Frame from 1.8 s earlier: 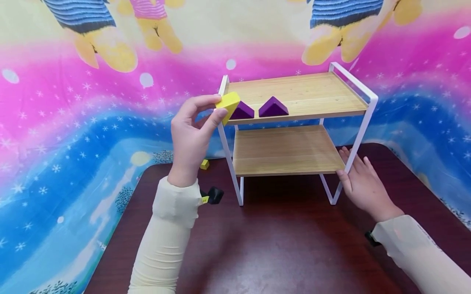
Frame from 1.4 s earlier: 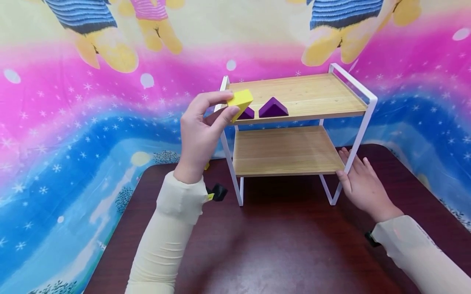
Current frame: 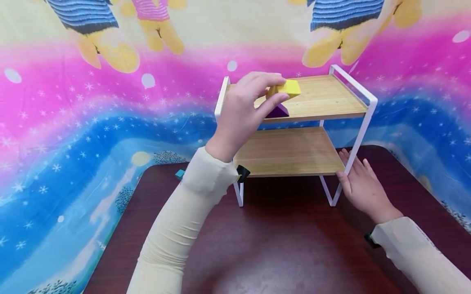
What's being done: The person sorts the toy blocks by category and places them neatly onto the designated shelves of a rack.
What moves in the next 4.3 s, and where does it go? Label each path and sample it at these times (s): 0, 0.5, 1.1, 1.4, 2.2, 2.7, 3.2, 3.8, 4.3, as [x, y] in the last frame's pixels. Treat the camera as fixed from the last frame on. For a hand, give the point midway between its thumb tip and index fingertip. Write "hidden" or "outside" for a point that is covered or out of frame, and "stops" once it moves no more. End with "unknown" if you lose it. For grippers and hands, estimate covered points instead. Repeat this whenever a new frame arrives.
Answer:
yellow triangular block: [286, 90] [299, 91] [310, 95] [315, 98] [325, 102] [330, 106] [331, 107] [330, 107] [320, 106]
left hand: [288, 88] [302, 90] [316, 95] [321, 97] [331, 103] [334, 106] [334, 106] [333, 103] [330, 106]

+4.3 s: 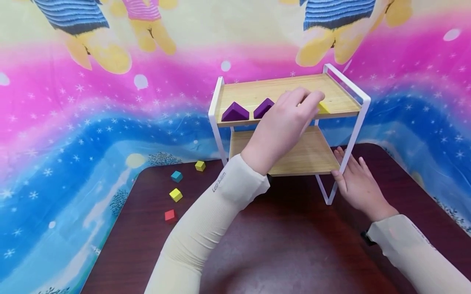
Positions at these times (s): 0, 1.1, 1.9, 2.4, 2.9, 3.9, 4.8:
left hand: [324, 105] [297, 144] [268, 167] [256, 177] [239, 179] [203, 180] [189, 193]

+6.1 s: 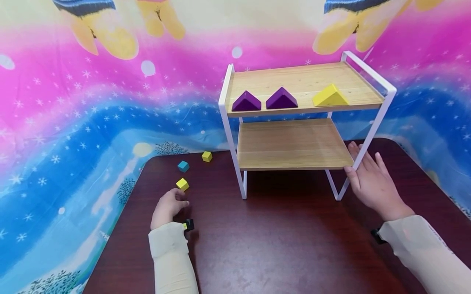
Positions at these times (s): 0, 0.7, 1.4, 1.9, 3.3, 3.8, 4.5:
red cube: hidden [178, 202] [179, 202] [181, 202] [188, 195] [192, 194] [196, 189]
left hand: [186, 201] [183, 206] [183, 207] [185, 206] [193, 197] [197, 195] [201, 190]

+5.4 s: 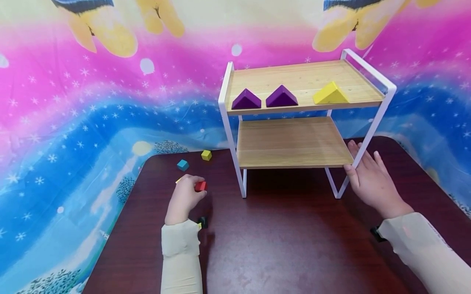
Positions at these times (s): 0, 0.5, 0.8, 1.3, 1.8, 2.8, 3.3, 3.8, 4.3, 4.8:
red cube: [200, 186] [200, 185] [200, 183] [203, 180] [208, 179] [216, 177] [221, 179] [227, 180] [230, 180] [232, 178]
left hand: [207, 187] [207, 186] [207, 184] [209, 181] [215, 179] [223, 178] [229, 180] [236, 181] [238, 181] [240, 180]

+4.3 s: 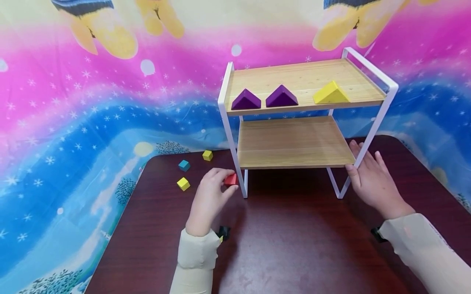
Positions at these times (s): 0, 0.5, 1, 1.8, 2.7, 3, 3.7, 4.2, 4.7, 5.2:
red cube: [230, 180] [233, 178] [237, 176] [239, 173] [249, 164] [252, 161] [257, 159] stops
left hand: [239, 181] [241, 180] [244, 178] [246, 174] [257, 165] [260, 162] [262, 160] [263, 159] [262, 161] [255, 166]

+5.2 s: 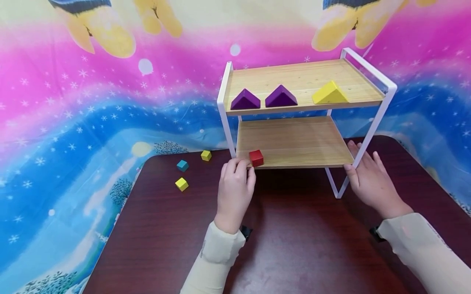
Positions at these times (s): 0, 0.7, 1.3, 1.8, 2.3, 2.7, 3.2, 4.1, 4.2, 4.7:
left hand: [254, 166] [244, 170] [231, 169] [222, 171] [213, 174] [208, 176] [202, 180] [196, 179] [196, 179] [191, 176]

